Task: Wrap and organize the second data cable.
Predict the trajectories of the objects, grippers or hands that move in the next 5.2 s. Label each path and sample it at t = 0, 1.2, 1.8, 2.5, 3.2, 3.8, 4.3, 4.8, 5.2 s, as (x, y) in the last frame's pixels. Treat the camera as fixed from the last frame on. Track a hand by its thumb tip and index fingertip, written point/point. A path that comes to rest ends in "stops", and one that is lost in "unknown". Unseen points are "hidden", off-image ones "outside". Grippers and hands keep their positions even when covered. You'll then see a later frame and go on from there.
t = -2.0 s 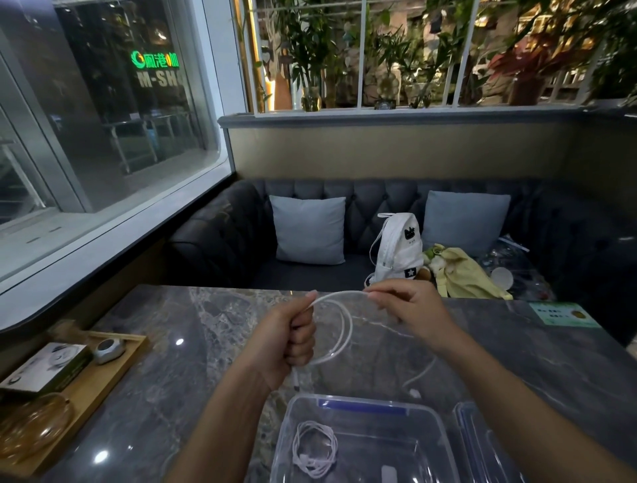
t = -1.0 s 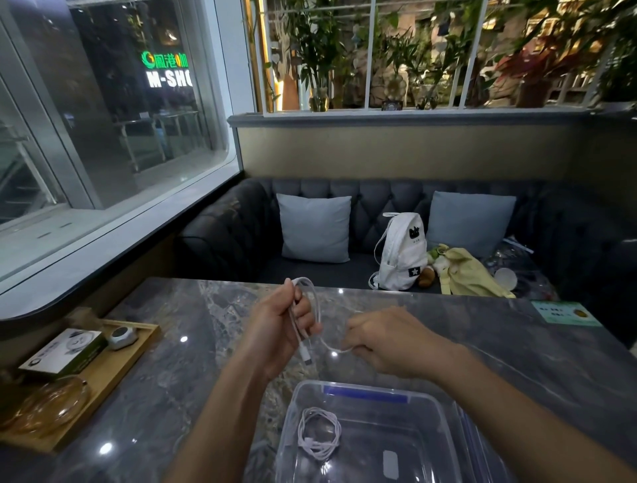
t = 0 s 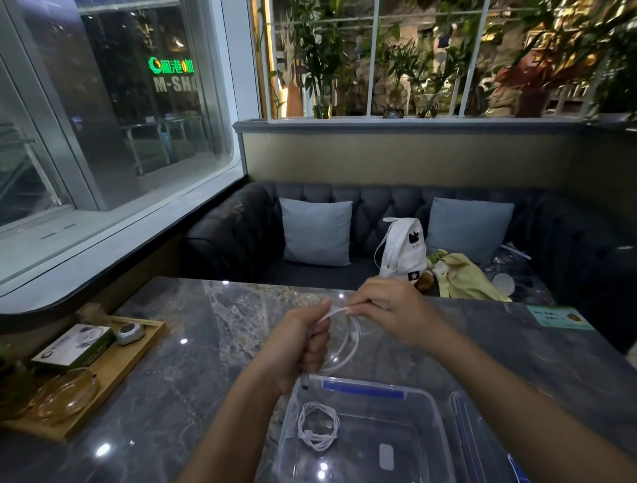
white data cable: (339, 339) (362, 346) (371, 342) (391, 334) (401, 348) (394, 354) (390, 355) (382, 354) (365, 346)
left hand: (332, 301)/(312, 331) (347, 295)/(358, 322) (351, 302)/(362, 321) (366, 299)/(382, 320) (381, 305)/(392, 326) (378, 312)/(389, 334) (379, 328)/(379, 345) (383, 376)/(392, 369) (366, 341)/(338, 313)
right hand: (347, 309)/(346, 308) (353, 312)/(351, 311) (373, 314)/(370, 309) (406, 335)/(407, 332) (397, 352)/(399, 345) (411, 330)/(402, 348) (398, 338)/(408, 358) (389, 338)/(397, 356) (380, 334)/(385, 350)

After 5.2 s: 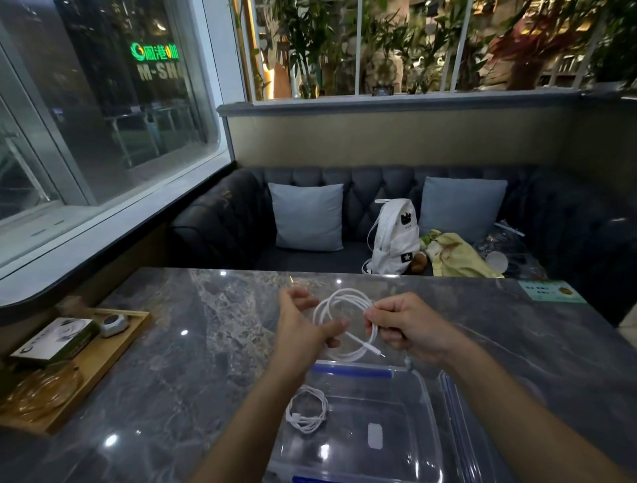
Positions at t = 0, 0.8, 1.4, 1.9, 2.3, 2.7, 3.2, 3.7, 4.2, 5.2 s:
white data cable: (345, 325) (337, 326) (301, 325) (284, 317) (278, 307) (264, 320) (266, 319) (283, 311) (285, 317) (296, 321)
left hand: (347, 320)/(317, 292) (316, 337)/(328, 323) (294, 339)/(294, 335) (272, 313)/(268, 334) (261, 308)/(258, 325) (253, 307)/(262, 313) (254, 310)/(263, 316) (267, 302)/(279, 307) (278, 313)/(265, 313) (277, 317)/(270, 292)
right hand: (361, 312)/(366, 328) (354, 306)/(356, 322) (327, 311)/(329, 311) (318, 311)/(302, 289) (279, 290)/(289, 294) (256, 318)/(257, 319) (278, 318)/(279, 308) (297, 290)/(291, 281) (291, 294)/(283, 289) (303, 300)/(304, 303)

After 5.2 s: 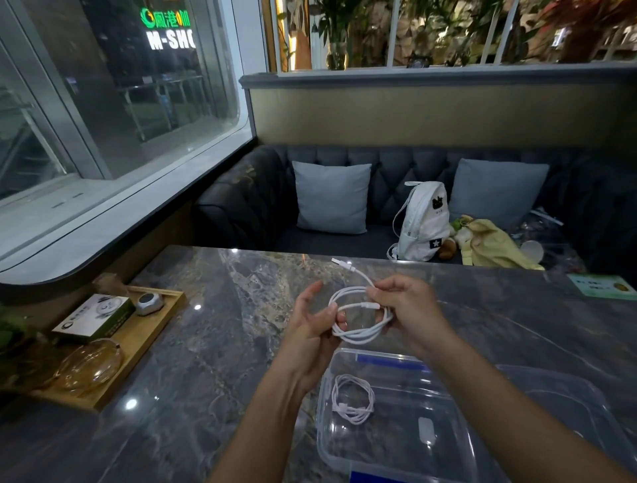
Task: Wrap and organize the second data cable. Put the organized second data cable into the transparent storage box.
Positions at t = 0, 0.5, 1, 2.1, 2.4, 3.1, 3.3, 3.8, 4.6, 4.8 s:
white data cable: (359, 314) (354, 312) (353, 322) (378, 345) (386, 349) (415, 396) (421, 407) (423, 404) (429, 405) (429, 405)
clear plastic lid with blue label: (562, 423) (562, 423) (562, 423) (562, 423) (562, 423) (562, 423) (562, 423) (562, 423) (608, 455) (622, 458)
left hand: (339, 309)/(329, 282) (331, 293)/(329, 294) (337, 309)/(330, 305) (358, 347)/(371, 317) (368, 342)/(371, 340) (399, 385)/(397, 385) (409, 398)/(405, 394) (429, 410)/(438, 410) (516, 384)/(504, 376) (574, 428)/(548, 397)
right hand: (365, 291)/(368, 295) (366, 289)/(364, 296) (357, 310)/(363, 303) (379, 337)/(376, 323) (392, 326)/(388, 358) (431, 382)/(444, 400) (437, 392)/(441, 405) (426, 404)/(429, 395) (512, 373)/(513, 373) (580, 410)/(579, 410)

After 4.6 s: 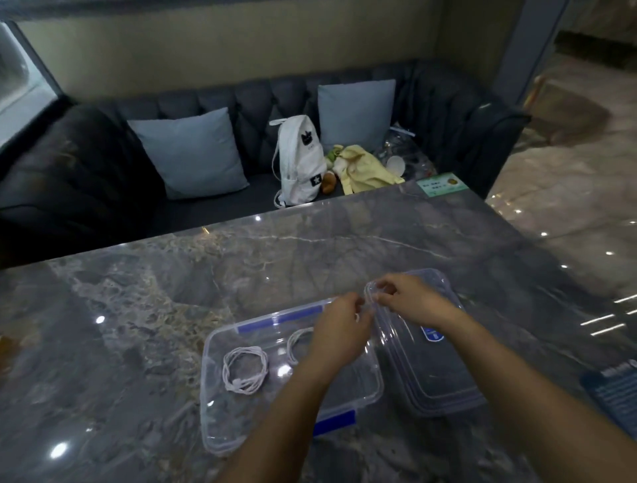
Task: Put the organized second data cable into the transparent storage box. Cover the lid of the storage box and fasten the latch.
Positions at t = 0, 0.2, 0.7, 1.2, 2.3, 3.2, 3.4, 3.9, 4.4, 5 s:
clear plastic lid with blue label: (430, 341) (442, 334) (443, 334) (434, 296) (293, 368) (296, 354) (296, 352) (298, 349) (299, 346) (303, 346)
clear storage box with blue latches: (291, 373) (291, 373) (291, 373) (291, 373) (291, 373) (291, 373) (291, 373) (291, 373) (306, 357) (307, 355)
left hand: (371, 303)/(364, 298) (420, 318)/(402, 299) (433, 356)/(389, 329) (397, 304)/(390, 295) (220, 405)/(204, 411) (261, 360)/(236, 326) (270, 369)/(249, 334) (281, 378)/(264, 338) (280, 377)/(265, 338) (330, 433)/(306, 384)
right hand: (370, 292)/(373, 291) (424, 300)/(425, 299) (450, 345)/(467, 319) (421, 292)/(434, 265) (332, 324)/(334, 303) (340, 312)/(346, 284) (341, 313)/(348, 289) (302, 283)/(326, 294) (307, 295)/(319, 285) (308, 294)/(307, 288)

